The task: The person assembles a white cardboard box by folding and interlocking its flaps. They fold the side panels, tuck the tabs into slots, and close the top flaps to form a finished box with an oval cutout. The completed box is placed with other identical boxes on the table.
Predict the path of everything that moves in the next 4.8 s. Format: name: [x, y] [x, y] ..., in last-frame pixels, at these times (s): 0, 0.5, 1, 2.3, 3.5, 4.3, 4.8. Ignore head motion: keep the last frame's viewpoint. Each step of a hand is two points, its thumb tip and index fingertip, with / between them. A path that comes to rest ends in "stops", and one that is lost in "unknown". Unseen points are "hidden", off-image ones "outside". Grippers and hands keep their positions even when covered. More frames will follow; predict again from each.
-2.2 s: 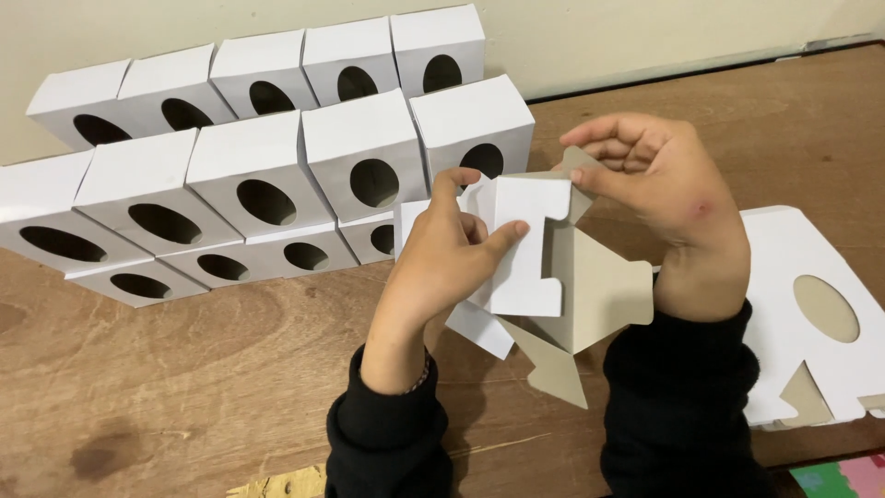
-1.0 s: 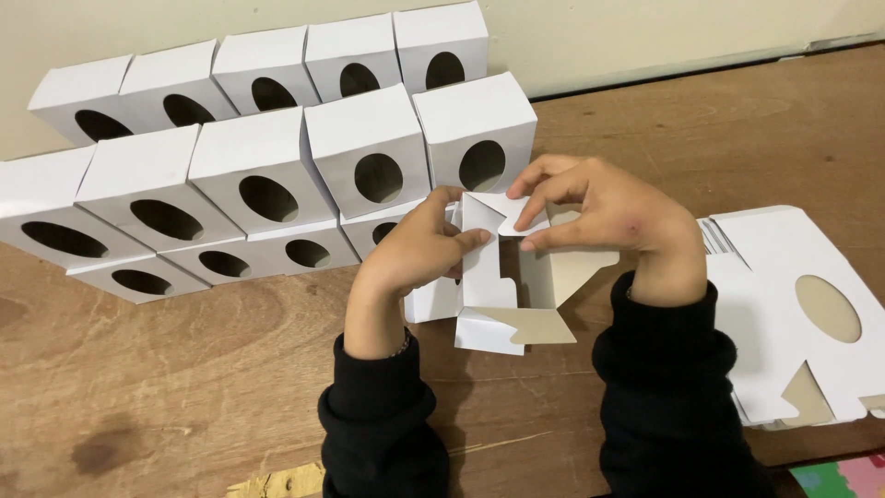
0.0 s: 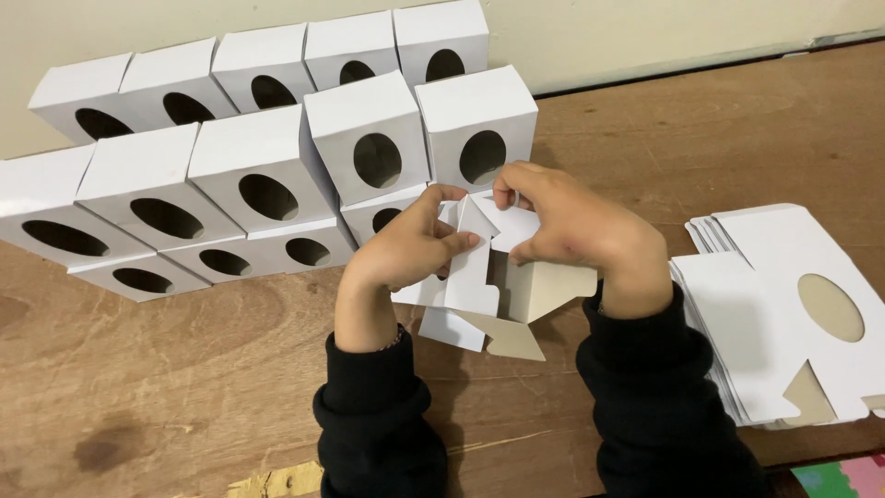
white cardboard box with oval cutout: [491, 273] [494, 277] [497, 284] [504, 292] [488, 280] [468, 264] [458, 266]
left hand: [468, 238]/[460, 201] [473, 243]/[465, 206] [474, 248]/[464, 213] [477, 260]/[472, 214] [449, 253]/[445, 209] [458, 275]/[437, 204] [445, 247]/[418, 194]
right hand: [517, 262]/[509, 212] [507, 267]/[505, 211] [516, 259]/[511, 223] [507, 268]/[513, 234] [502, 223]/[499, 204] [506, 270]/[483, 287] [491, 318]/[482, 264]

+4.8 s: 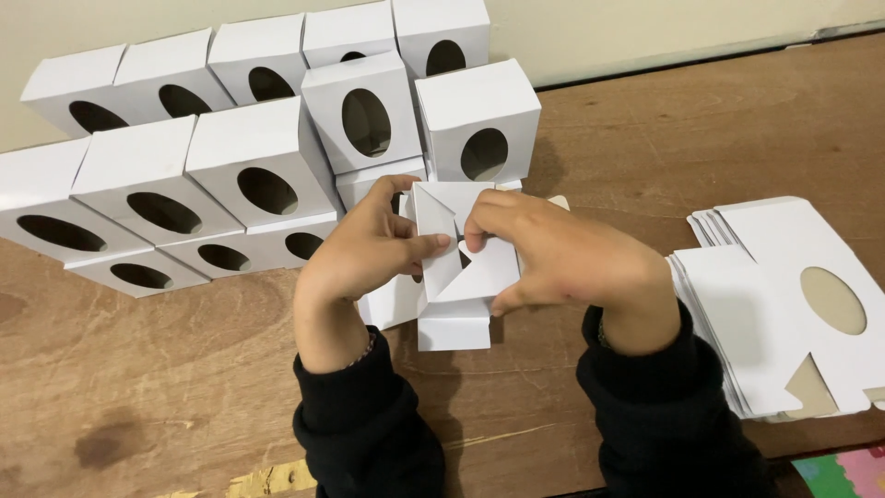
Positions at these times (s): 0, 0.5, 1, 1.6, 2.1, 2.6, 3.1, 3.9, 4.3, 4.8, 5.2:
white cardboard box with oval cutout: [460, 260] [459, 261] [463, 259] [465, 242] [467, 243] [460, 247] [470, 242] [470, 248] [462, 242] [458, 238] [455, 242]
left hand: [448, 241]/[420, 187] [443, 245]/[425, 193] [446, 242]/[426, 190] [441, 218]/[415, 173] [445, 217]/[412, 172] [442, 221]/[406, 181] [433, 220]/[406, 185] [449, 207]/[416, 173] [437, 200]/[405, 169] [433, 204]/[399, 167] [433, 206]/[396, 170]
right hand: [494, 312]/[485, 258] [492, 317]/[476, 266] [494, 324]/[478, 268] [490, 297]/[508, 284] [486, 294]/[526, 284] [456, 291]/[500, 296] [577, 176]/[542, 144] [502, 215]/[490, 186] [482, 231]/[482, 200] [478, 240]/[484, 214] [479, 247]/[486, 225]

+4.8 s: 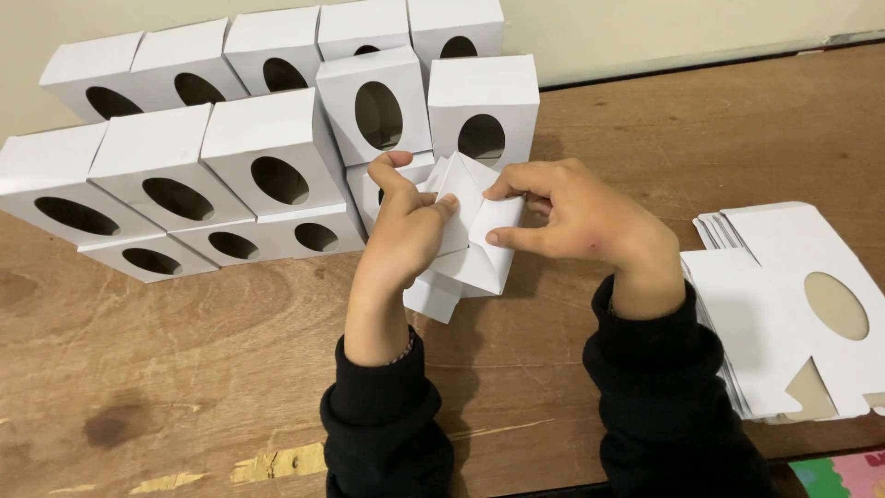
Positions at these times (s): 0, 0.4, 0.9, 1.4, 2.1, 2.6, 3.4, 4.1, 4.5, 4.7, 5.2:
white cardboard box with oval cutout: [466, 232] [463, 236] [468, 239] [467, 244] [486, 256] [496, 250] [507, 256] [486, 229] [491, 230] [501, 229] [501, 202]
left hand: [443, 198]/[410, 161] [443, 200]/[407, 163] [449, 202]/[418, 167] [438, 205]/[419, 178] [452, 222]/[422, 188] [450, 215]/[425, 218] [474, 195]/[471, 186] [421, 181]/[424, 186] [455, 216]/[437, 198] [556, 314]/[470, 162] [488, 279]/[418, 140]
right hand: [487, 234]/[493, 209] [488, 242]/[495, 220] [489, 245]/[500, 213] [480, 223]/[513, 200] [514, 186]/[537, 226] [519, 194]/[539, 227] [496, 185]/[499, 198] [518, 146]/[517, 154] [541, 174]/[534, 186] [518, 184]/[533, 207] [570, 140]/[569, 139]

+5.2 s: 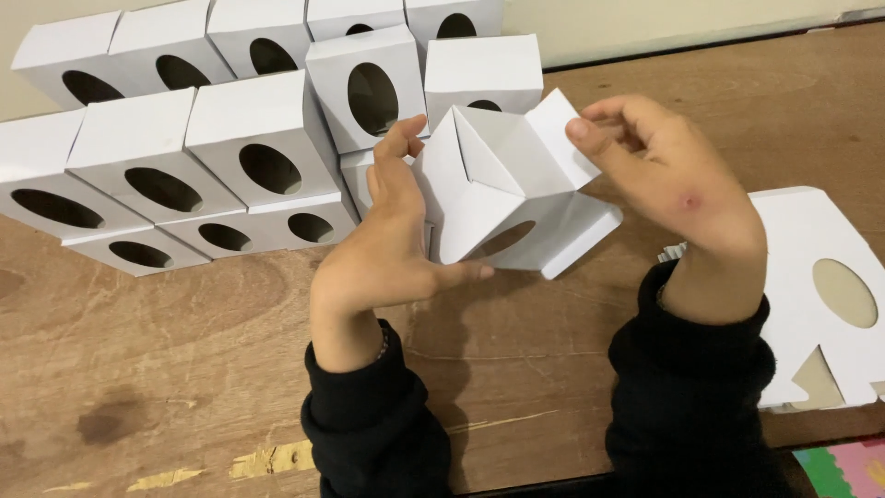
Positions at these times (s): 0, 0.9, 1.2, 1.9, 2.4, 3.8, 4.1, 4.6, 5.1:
white cardboard box with oval cutout: [505, 191] [526, 263] [470, 208] [491, 230] [480, 211] [489, 202] [497, 197] stops
left hand: [492, 272]/[417, 126] [538, 306]/[488, 271] [549, 301]/[513, 286] [456, 220]/[400, 200] [410, 206]/[421, 209] [422, 195]/[401, 201] [428, 191]/[415, 198] [433, 188]/[457, 162] [430, 191]/[436, 188]
right hand: [579, 124]/[576, 124] [560, 227]/[545, 179] [601, 166]/[582, 171] [561, 214]/[549, 184] [575, 154]/[539, 171] [536, 193]/[578, 221] [552, 171]/[604, 197] [551, 198]/[605, 217] [542, 182]/[625, 193]

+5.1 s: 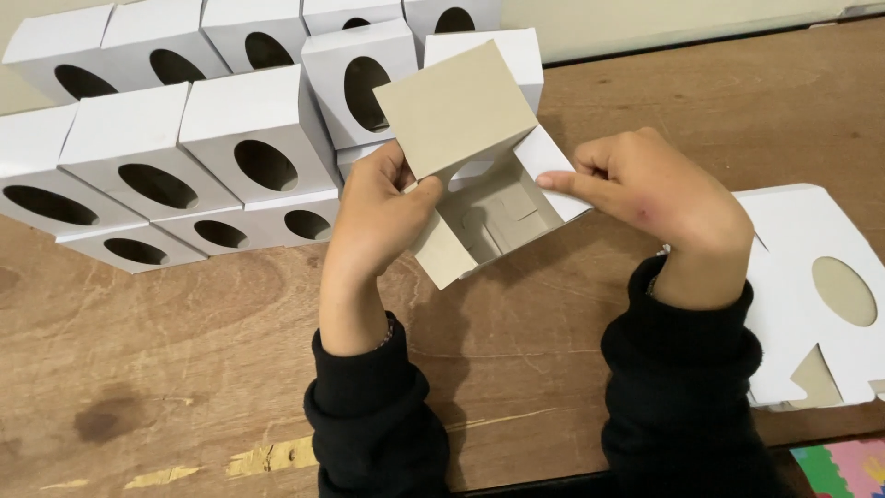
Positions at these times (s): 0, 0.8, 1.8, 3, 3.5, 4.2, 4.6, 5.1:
white cardboard box with oval cutout: [491, 187] [516, 204] [497, 202] [543, 177] [547, 175] [550, 172] [553, 165] [563, 153]
left hand: [426, 187]/[432, 184] [441, 200]/[444, 202] [418, 197]/[451, 182] [465, 176]/[477, 185] [473, 147]/[460, 187] [484, 162]/[461, 203] [479, 170]/[456, 206] [499, 153]/[466, 201]
right hand: [540, 179]/[624, 189] [554, 173]/[617, 193] [577, 154]/[580, 178] [637, 46]/[657, 123] [640, 44]/[660, 119] [640, 37]/[670, 110] [649, 33]/[674, 111] [677, 24]/[687, 103]

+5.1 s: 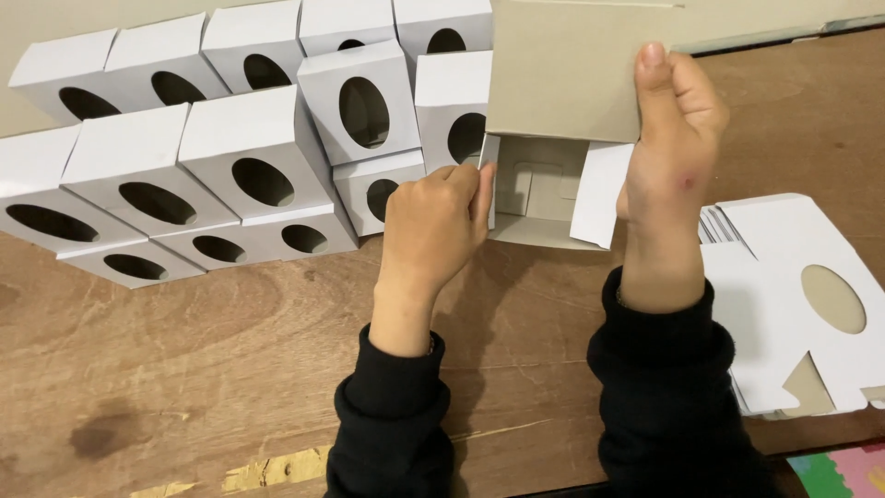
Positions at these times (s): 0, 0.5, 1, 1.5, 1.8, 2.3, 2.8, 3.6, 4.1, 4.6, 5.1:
white cardboard box with oval cutout: [550, 169] [556, 163] [537, 184] [510, 232] [510, 247] [497, 242] [516, 258] [500, 253] [493, 250] [519, 215] [533, 145]
left hand: [489, 169]/[459, 215] [525, 201]/[458, 247] [488, 161]/[470, 124] [457, 166]/[431, 105] [432, 163]/[449, 141] [468, 157]/[461, 150] [504, 178]/[508, 172] [458, 149]/[458, 164] [428, 138]/[440, 155] [423, 141]/[429, 94] [514, 245]/[446, 123]
right hand: [655, 47]/[667, 121] [668, 44]/[665, 112] [615, 66]/[628, 127] [586, 99]/[581, 66] [568, 113]/[558, 125] [538, 147]/[535, 162] [498, 160]/[505, 179] [531, 140]/[520, 160] [529, 150]/[521, 164] [549, 130]/[564, 83] [669, 74]/[726, 50]

